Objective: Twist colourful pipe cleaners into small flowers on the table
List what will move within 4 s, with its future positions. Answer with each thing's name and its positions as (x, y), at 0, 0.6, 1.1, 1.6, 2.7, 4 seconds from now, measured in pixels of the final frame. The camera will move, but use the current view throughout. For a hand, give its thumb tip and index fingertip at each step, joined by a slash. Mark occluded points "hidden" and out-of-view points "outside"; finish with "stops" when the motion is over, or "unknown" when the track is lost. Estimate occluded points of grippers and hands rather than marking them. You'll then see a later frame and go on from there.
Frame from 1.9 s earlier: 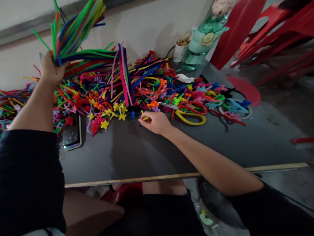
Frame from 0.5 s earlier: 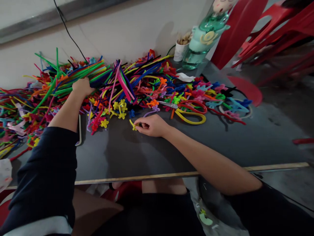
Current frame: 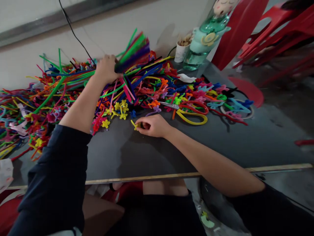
bundle of long multicoloured pipe cleaners: (119, 64) (118, 79) stops
small yellow pipe cleaner flower: (136, 126) (133, 125) (122, 124) (122, 124) hidden hidden
green pipe cleaner: hidden (87, 104) (90, 104) (132, 119) (139, 117) (140, 117)
left hand: (121, 73)/(115, 59) (110, 94)/(116, 89) (113, 101)/(119, 98) (152, 130)/(160, 131) (137, 118)/(141, 118) (139, 121)/(144, 125)
right hand: (137, 129)/(136, 126) (138, 127)/(134, 122) (138, 139)/(125, 139) (146, 126)/(142, 109) (144, 115)/(143, 115) (146, 115)/(143, 113)

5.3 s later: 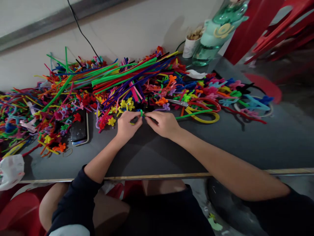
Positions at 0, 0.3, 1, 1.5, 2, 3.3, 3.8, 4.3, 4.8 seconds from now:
green pipe cleaner: (142, 114) (144, 113) (148, 126) (150, 124) (150, 123) (146, 115) (143, 115) (148, 117) (143, 115)
left hand: (140, 117)/(143, 115) (142, 117)/(146, 115) (140, 126)/(148, 124) (144, 120)/(144, 130) (144, 122)/(138, 131) (147, 116)/(144, 117) (139, 113)/(140, 115) (148, 118)/(147, 121) (144, 116)/(143, 120)
right hand: (147, 118)/(143, 116) (145, 117)/(143, 119) (147, 127)/(149, 129) (149, 123)/(149, 126) (147, 126)/(150, 128) (147, 118)/(149, 121) (146, 117)/(144, 116) (149, 112)/(147, 113) (146, 117)/(143, 117)

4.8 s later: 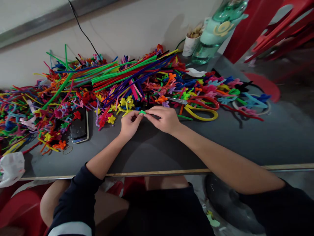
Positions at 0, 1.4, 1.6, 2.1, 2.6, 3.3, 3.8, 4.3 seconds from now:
green pipe cleaner: (143, 113) (147, 126) (148, 117) (146, 122) (146, 119) (144, 117) stops
left hand: (143, 113)/(143, 118) (143, 122)/(142, 124) (144, 117)/(140, 124) (139, 120)/(144, 118) (144, 119)/(141, 125) (144, 113)/(143, 118) (141, 113)/(141, 117) (142, 112)/(144, 109)
right hand: (146, 115)/(143, 115) (147, 125)/(146, 125) (146, 118)/(146, 119) (146, 120)/(146, 122) (146, 120)/(147, 121) (145, 116)/(146, 119) (144, 115)/(144, 117) (145, 115)/(145, 116)

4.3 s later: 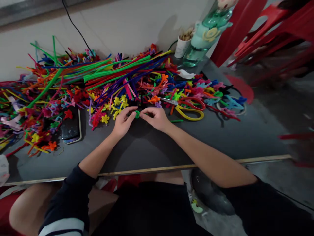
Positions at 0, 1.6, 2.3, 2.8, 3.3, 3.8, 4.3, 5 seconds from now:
green pipe cleaner: (138, 114) (139, 113) (135, 109) (133, 109) (134, 109) (133, 110) (134, 112) (135, 114)
scissors with red and yellow handles: (179, 105) (179, 105) (179, 105) (177, 106) (192, 99) (151, 120) (151, 121) (176, 105)
left hand: (136, 112)/(138, 109) (138, 114)/(136, 115) (132, 108)/(131, 112) (131, 107)/(130, 111) (132, 107)/(131, 110) (131, 109)/(131, 115) stops
right hand: (138, 114)/(138, 116) (143, 105)/(142, 104) (172, 106)/(173, 104) (187, 112)/(191, 102) (170, 112)/(183, 107) (143, 131)/(155, 123) (143, 123)/(155, 122) (158, 105)/(160, 93)

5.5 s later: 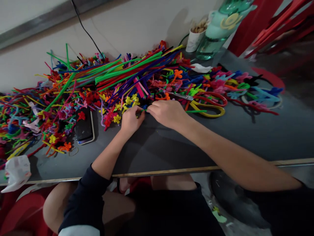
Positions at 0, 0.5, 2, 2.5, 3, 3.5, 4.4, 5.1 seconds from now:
green pipe cleaner: (145, 111) (152, 112) (150, 120) (152, 120) (147, 113) (146, 110) stops
left hand: (143, 112)/(143, 112) (151, 113)/(151, 114) (144, 116)/(149, 114) (144, 119)/(150, 118) (144, 111)/(145, 116) (142, 109)/(143, 113) (145, 109)/(144, 113) (145, 110)/(146, 112)
right hand: (149, 109)/(150, 112) (157, 99)/(155, 101) (149, 118)/(152, 121) (150, 120)/(152, 122) (149, 112)/(147, 113) stops

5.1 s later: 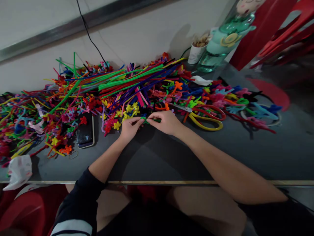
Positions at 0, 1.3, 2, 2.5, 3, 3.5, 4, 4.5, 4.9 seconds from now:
right hand: (148, 121)/(147, 123) (149, 115)/(147, 113) (152, 115)/(149, 113) (149, 115)/(146, 117) (147, 116)/(148, 116) (147, 117)/(145, 116) (146, 118)/(145, 117) (147, 121)/(147, 122) (147, 123)/(146, 123)

